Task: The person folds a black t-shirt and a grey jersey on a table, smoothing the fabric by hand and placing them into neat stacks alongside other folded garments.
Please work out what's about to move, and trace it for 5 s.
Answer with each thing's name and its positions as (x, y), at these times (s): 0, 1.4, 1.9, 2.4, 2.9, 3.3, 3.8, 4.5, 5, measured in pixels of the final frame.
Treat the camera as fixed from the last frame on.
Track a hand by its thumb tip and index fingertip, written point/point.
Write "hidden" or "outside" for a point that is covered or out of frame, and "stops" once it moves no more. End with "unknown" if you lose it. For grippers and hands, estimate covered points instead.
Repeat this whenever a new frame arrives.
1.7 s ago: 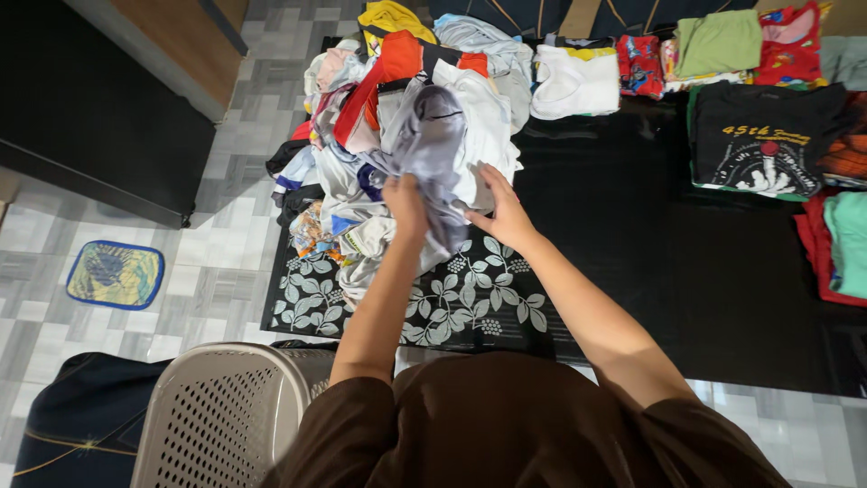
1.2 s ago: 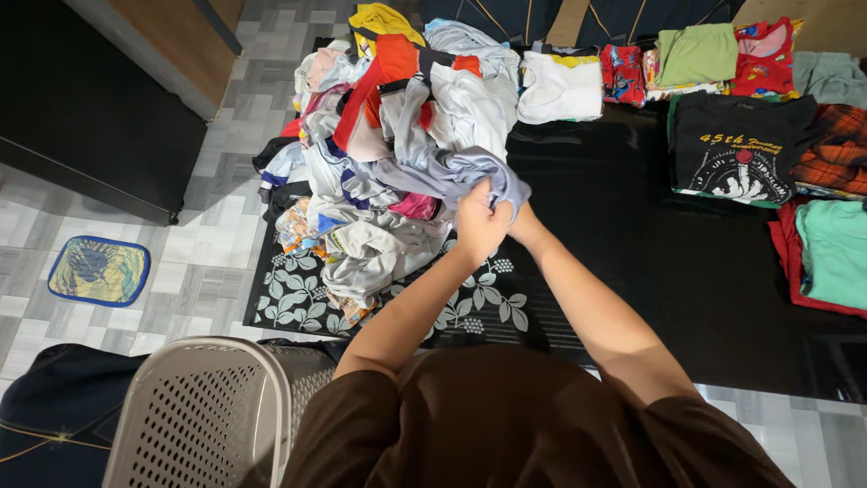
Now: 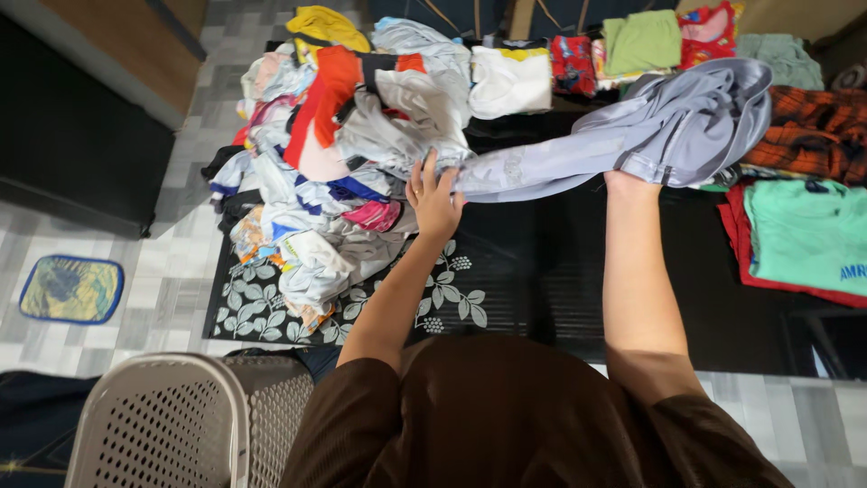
grey satin jersey: (664, 129) (576, 211) (572, 218) (562, 223) (555, 230) (557, 232) (549, 234) (539, 238) (536, 245)
left hand: (463, 196)/(455, 166) (567, 201)/(563, 200) (536, 180)/(540, 180) (583, 171)/(590, 169) (553, 219)/(543, 195) (573, 232)/(566, 203) (547, 201)/(554, 185) (539, 194)/(542, 181) (540, 207)/(536, 184)
right hand: (678, 119)/(652, 95) (596, 230)/(602, 210) (640, 227)/(624, 219) (581, 225)/(617, 190) (578, 203)/(591, 185) (596, 213)/(600, 193) (571, 225)/(581, 205) (559, 227)/(569, 209) (552, 225)/(555, 198)

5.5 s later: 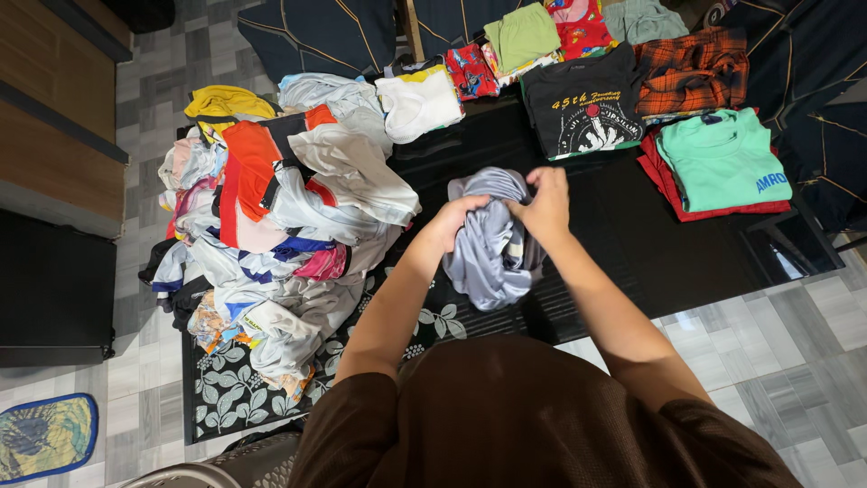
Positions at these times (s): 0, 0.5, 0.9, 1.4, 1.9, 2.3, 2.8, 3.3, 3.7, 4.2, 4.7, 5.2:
grey satin jersey: (490, 241) (491, 232) (506, 225) (517, 220) (522, 230) (535, 235) (543, 243) (554, 239) (554, 237) (556, 229) (557, 246) (601, 220)
left hand: (486, 200)/(498, 205) (474, 213)/(483, 198) (479, 174)/(465, 162) (493, 176)/(490, 171) (548, 228)/(544, 208) (554, 225)/(551, 208) (586, 211)/(575, 206) (559, 215)/(563, 196) (567, 200)/(547, 201) (539, 241)/(565, 214) (593, 213)/(593, 217) (649, 121)/(668, 108)
right hand: (507, 201)/(520, 183) (532, 190)/(532, 190) (568, 169)/(563, 143) (554, 214)/(579, 156) (587, 203)/(577, 196) (612, 240)/(616, 194) (622, 251)/(620, 241) (677, 235)/(673, 234) (661, 232)/(676, 211) (661, 221)/(662, 191) (651, 217)/(665, 200) (622, 230)/(668, 220)

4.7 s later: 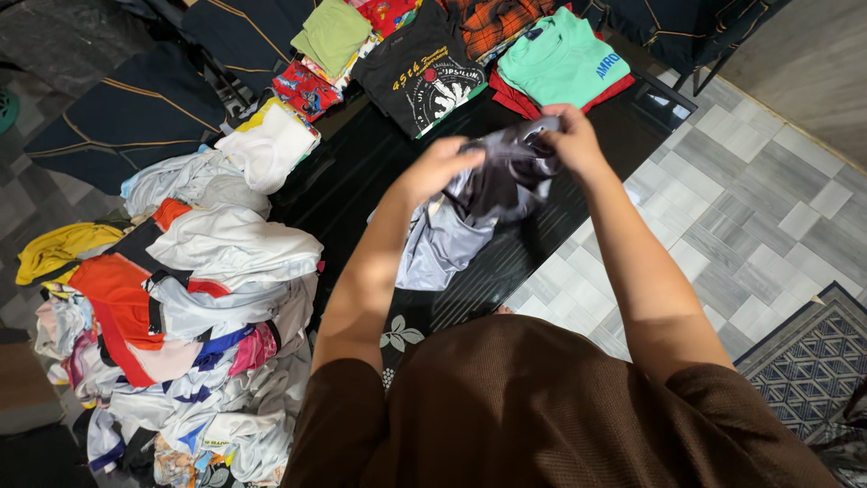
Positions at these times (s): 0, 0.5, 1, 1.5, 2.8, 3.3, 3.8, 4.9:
grey satin jersey: (471, 203) (478, 173) (447, 188) (446, 204) (415, 192) (400, 208) (409, 195) (281, 92)
left hand: (481, 161)/(485, 163) (466, 61)/(478, 38) (377, 109)/(368, 79) (380, 202)/(377, 202) (333, 137)/(340, 145) (261, 202)/(268, 202) (248, 195)/(240, 200) (91, 153)/(81, 141)
right hand: (539, 132)/(543, 110) (517, 160)/(551, 130) (501, 188)/(498, 189) (508, 192)/(525, 170) (462, 225)/(464, 225) (518, 158)/(504, 164) (506, 110)/(498, 108) outside

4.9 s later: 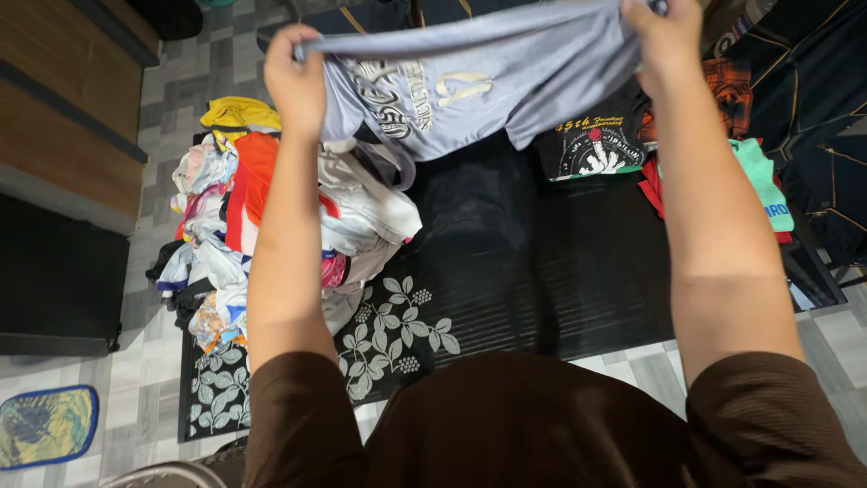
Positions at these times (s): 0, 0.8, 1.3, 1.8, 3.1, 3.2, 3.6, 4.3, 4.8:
grey satin jersey: (467, 81) (496, 220) (513, 262) (518, 267) (516, 267) (517, 268) (519, 270) (526, 276) (529, 278)
left hand: (310, 49)/(311, 37) (403, 309)/(405, 298) (438, 373)/(434, 363) (430, 300)/(429, 293) (435, 313)/(417, 283) (441, 323)/(420, 287) (445, 328)/(420, 286) (440, 330)/(417, 287) (451, 383)/(449, 353)
right hand: (630, 8)/outside (624, 267)/(620, 249) (633, 303)/(631, 294) (575, 276)/(575, 259) (612, 290)/(630, 283) (619, 284)/(632, 281) (652, 301)/(654, 287) (687, 327)/(710, 304) (676, 348)/(677, 335)

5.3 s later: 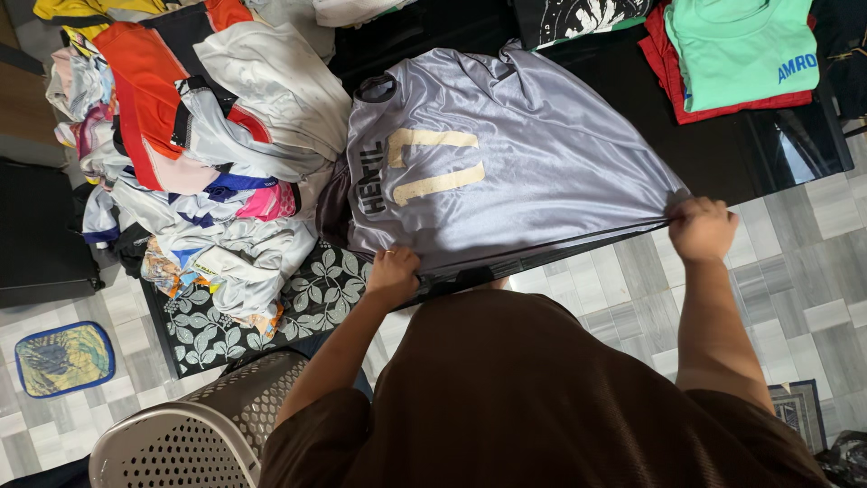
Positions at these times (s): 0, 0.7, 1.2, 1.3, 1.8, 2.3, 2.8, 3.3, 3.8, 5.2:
grey satin jersey: (501, 163) (498, 161) (492, 163) (493, 162) (495, 155) (505, 152) (495, 118) stops
left hand: (413, 272)/(414, 263) (397, 224)/(397, 219) (404, 221)/(385, 198) (399, 227)/(382, 200) (355, 219)/(335, 207) (323, 241)/(315, 239) (362, 155)/(338, 128) (377, 75)/(341, 30) (382, 49)/(344, 4) (379, 42)/outside
right hand: (680, 218)/(676, 217) (703, 150)/(698, 144) (586, 165)/(596, 145) (549, 186)/(552, 161) (494, 192)/(500, 158) (456, 205)/(452, 174) (446, 140)/(442, 100) (417, 68)/(421, 16) (410, 46)/outside (405, 37)/outside

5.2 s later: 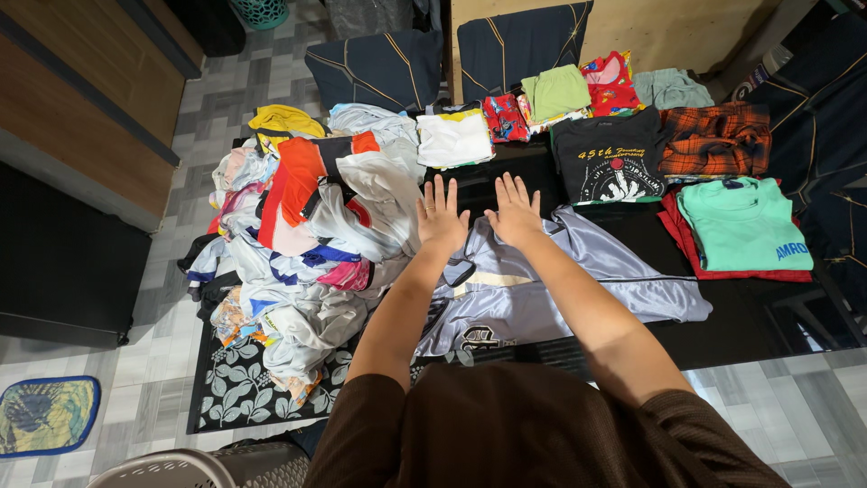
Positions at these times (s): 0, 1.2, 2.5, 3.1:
left hand: (467, 213)/(451, 178) (417, 188)/(432, 175) (480, 207)/(473, 178) (475, 210)/(463, 179)
right hand: (488, 213)/(500, 178) (543, 171)/(512, 170) (485, 211)/(503, 176) (490, 215)/(508, 178)

